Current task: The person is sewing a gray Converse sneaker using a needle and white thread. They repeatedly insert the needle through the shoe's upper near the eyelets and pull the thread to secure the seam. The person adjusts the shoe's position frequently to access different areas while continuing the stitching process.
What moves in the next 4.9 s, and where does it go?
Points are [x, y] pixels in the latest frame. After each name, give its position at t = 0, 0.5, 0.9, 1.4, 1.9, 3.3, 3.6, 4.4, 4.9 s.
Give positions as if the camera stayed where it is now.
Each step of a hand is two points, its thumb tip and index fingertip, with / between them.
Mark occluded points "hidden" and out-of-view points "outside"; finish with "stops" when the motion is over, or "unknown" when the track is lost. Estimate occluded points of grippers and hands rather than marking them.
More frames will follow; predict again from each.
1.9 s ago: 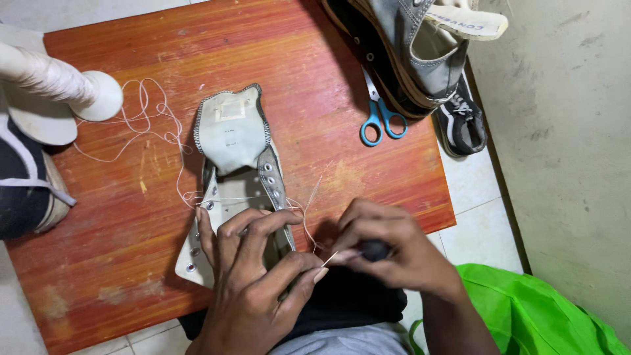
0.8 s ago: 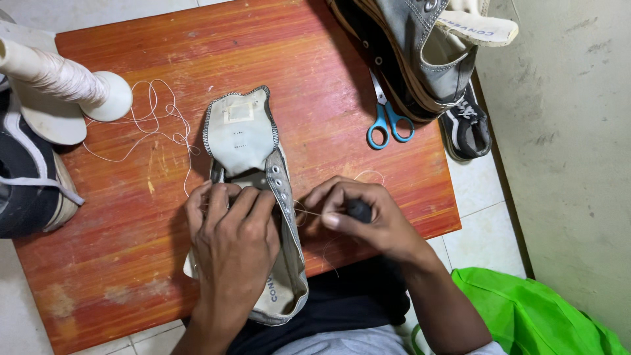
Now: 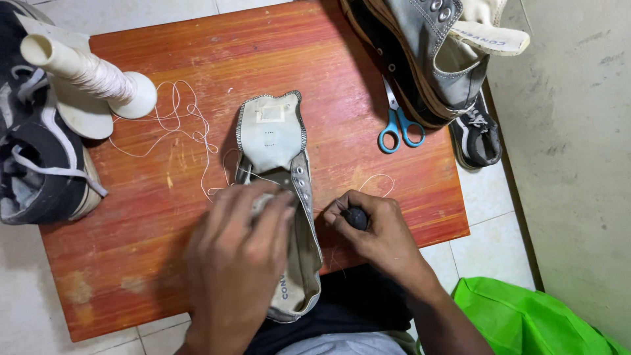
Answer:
gray low-top Converse sneaker: [278, 192] [275, 193] [272, 195] [264, 211] [249, 214] [259, 216] [259, 213] [246, 218] [246, 219]
black-handled sewing awl: [356, 218] [357, 219] [372, 212] [363, 216] [358, 216] [327, 229] [331, 227] [329, 230] [324, 234]
white thread: [319, 214] [318, 214] [321, 211] [305, 217] [303, 231] [306, 199] stops
left hand: [286, 204]/[290, 196] [287, 211]/[296, 198] [275, 217]/[288, 200] [280, 217]/[259, 244] [241, 216]/[224, 243] [259, 232]/[260, 220] [262, 230]/[256, 226] [239, 223]/[246, 220] [242, 230]/[243, 226]
right hand: [327, 215]/[330, 221] [328, 218]/[330, 223] [336, 210]/[339, 217] [325, 220]/[328, 227] [317, 220]/[326, 200] [308, 228]/[310, 226] [312, 223]/[305, 217] [305, 230]/[296, 218] [295, 230]/[290, 219]

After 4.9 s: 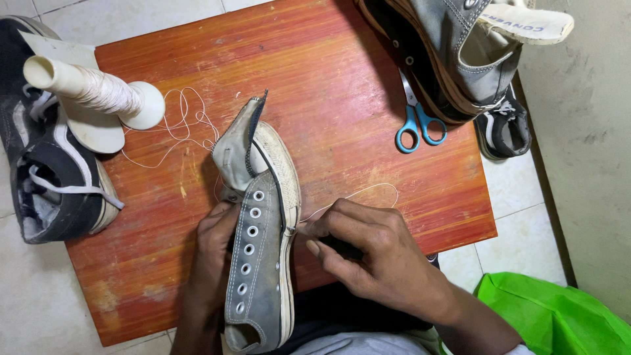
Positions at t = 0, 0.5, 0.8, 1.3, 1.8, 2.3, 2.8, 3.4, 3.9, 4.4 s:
gray low-top Converse sneaker: [260, 225] [261, 225] [263, 225] [273, 222] [290, 206] [300, 217] [287, 220] [293, 217] [302, 216] [299, 218]
black-handled sewing awl: [340, 247] [341, 247] [342, 246] [349, 244] [364, 225] [346, 215] [352, 219] stops
white thread: [315, 212] [315, 212] [315, 212] [315, 212] [315, 212] [210, 204] [169, 211] [186, 221] [204, 221] [192, 220]
left hand: [257, 237]/[257, 233] [257, 232]/[266, 215] [260, 235]/[262, 229] [279, 253]/[271, 244] [299, 237]/[304, 207] [298, 206]/[310, 206] [265, 228]/[273, 228] [305, 226]/[309, 224] [298, 224]/[312, 206] [297, 227]/[301, 228]
right hand: [310, 244]/[305, 232] [312, 244]/[306, 232] [315, 245]/[304, 233] [325, 241]/[315, 232] [342, 220]/[338, 215] [324, 216]/[347, 216] [330, 217]/[336, 218] [327, 221]/[334, 218] [332, 216]/[337, 216] [334, 220]/[341, 215]

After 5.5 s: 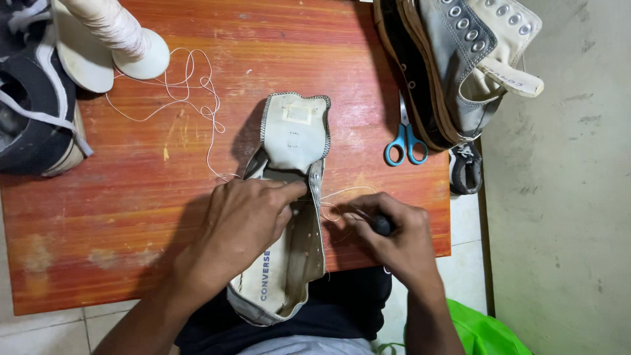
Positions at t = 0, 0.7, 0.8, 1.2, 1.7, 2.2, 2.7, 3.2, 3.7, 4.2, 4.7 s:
gray low-top Converse sneaker: [289, 205] [286, 206] [287, 207] [278, 208] [268, 210] [275, 212] [283, 210] [283, 207] [288, 203] [283, 200] [283, 197]
black-handled sewing awl: [379, 224] [378, 206] [383, 212] [369, 221] [331, 232] [385, 234] [437, 229] [451, 213] [474, 238] [389, 223] [365, 208]
white thread: [332, 200] [333, 201] [335, 203] [328, 209] [318, 204] [328, 213] [347, 214] [343, 210] [350, 203] [333, 199] [323, 197]
left hand: [281, 210]/[298, 198] [281, 202]/[288, 205] [281, 203]/[289, 209] [263, 208]/[283, 204] [258, 206]/[284, 196] [263, 212]/[285, 200] [266, 214]/[298, 196] [139, 185]/[173, 162] [303, 202]/[307, 189] [295, 206]/[305, 189] [294, 200]/[303, 210]
right hand: [348, 219]/[345, 209] [358, 193]/[353, 196] [364, 197]/[360, 200] [349, 220]/[346, 217] [298, 234]/[298, 212] [357, 230]/[362, 238] [430, 208]/[428, 225] [432, 194]/[434, 210] [490, 204]/[461, 209] [362, 212]/[365, 188] [337, 205]/[341, 206]

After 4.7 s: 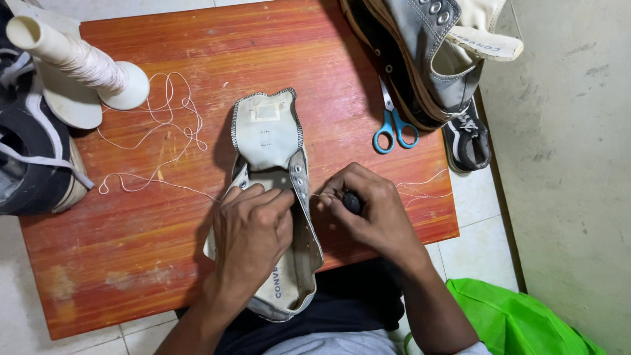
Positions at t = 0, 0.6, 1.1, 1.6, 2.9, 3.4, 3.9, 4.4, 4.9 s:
gray low-top Converse sneaker: [273, 202] [273, 202] [253, 211] [249, 212] [273, 204] [272, 205] [277, 209] [282, 200] [286, 204]
black-handled sewing awl: [351, 202] [348, 202] [339, 224] [331, 227] [347, 211] [336, 197] stops
white thread: [315, 195] [315, 192] [290, 204] [162, 183] [162, 183] [162, 183] [162, 183] [150, 178] [167, 187]
left hand: [280, 204]/[290, 212] [280, 204]/[282, 219] [272, 216]/[256, 214] [255, 213]/[251, 222] [287, 220]/[295, 190] [292, 209]/[297, 183] [288, 220]/[287, 191] [292, 261]/[281, 252] [283, 193]/[285, 202]
right hand: [323, 203]/[327, 203] [326, 198]/[330, 197] [317, 226]/[315, 210] [308, 226]/[309, 219] [329, 210]/[330, 203] [320, 197]/[320, 194] [312, 204]/[318, 198] [313, 199]/[318, 198] [311, 200]/[313, 195]

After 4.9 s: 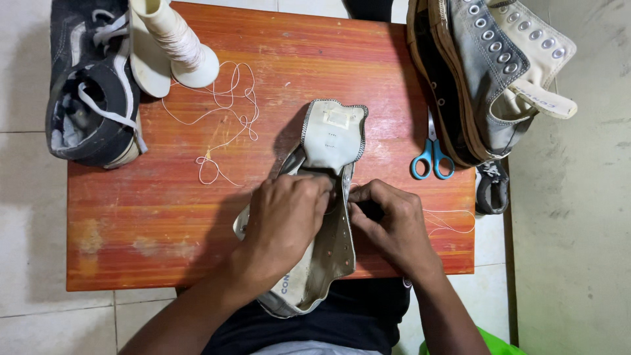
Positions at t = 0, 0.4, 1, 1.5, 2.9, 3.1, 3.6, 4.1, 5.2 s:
gray low-top Converse sneaker: [320, 205] [321, 206] [318, 206] [322, 206] [321, 208] [319, 208] [316, 207] [322, 210] [336, 210]
black-handled sewing awl: [369, 209] [367, 209] [377, 209] [403, 225] [415, 207] [415, 206] [395, 211] [386, 216] [503, 225]
white thread: [212, 166] [210, 164] [355, 189] [358, 202] [364, 199] [365, 202] [358, 201] [353, 203] [380, 220]
left hand: [325, 194]/[323, 203] [319, 200]/[328, 195] [321, 199]/[322, 203] [319, 194]/[333, 192] [313, 198]/[334, 193] [310, 195]/[337, 189] [312, 196]/[335, 192] [318, 197]/[335, 197] [376, 266]/[369, 261]
right hand: [348, 206]/[351, 202] [349, 205]/[350, 201] [353, 203]/[363, 202] [375, 225]/[396, 222] [393, 199]/[391, 200] [392, 210]/[390, 200] [373, 209]/[372, 206] [357, 219]/[358, 213] [487, 201]/[478, 209]

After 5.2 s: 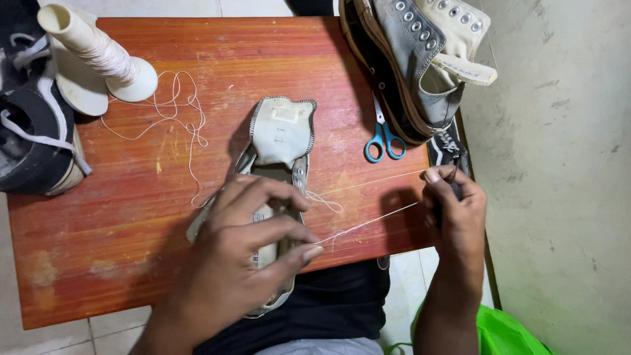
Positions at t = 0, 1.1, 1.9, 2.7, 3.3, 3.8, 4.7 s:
gray low-top Converse sneaker: [274, 197] [276, 202] [276, 204] [291, 207] [290, 203] [291, 201] [296, 201]
black-handled sewing awl: [449, 192] [367, 199] [359, 202] [371, 209] [375, 205] [368, 204] [360, 216]
white thread: [335, 205] [323, 202] [317, 205] [330, 205] [332, 204] [332, 201] [338, 199]
left hand: [319, 245]/[312, 242] [267, 206]/[274, 192] [280, 208]/[289, 189] [235, 165]/[232, 159] [298, 203]/[301, 203] [294, 204]/[306, 201] [305, 207]/[314, 187]
right hand: [431, 172]/[426, 181] [332, 204]/[338, 211] [330, 199]/[333, 206] [342, 205]/[346, 214] [346, 201]/[347, 208] [342, 201]/[343, 206] [344, 210]/[345, 204]

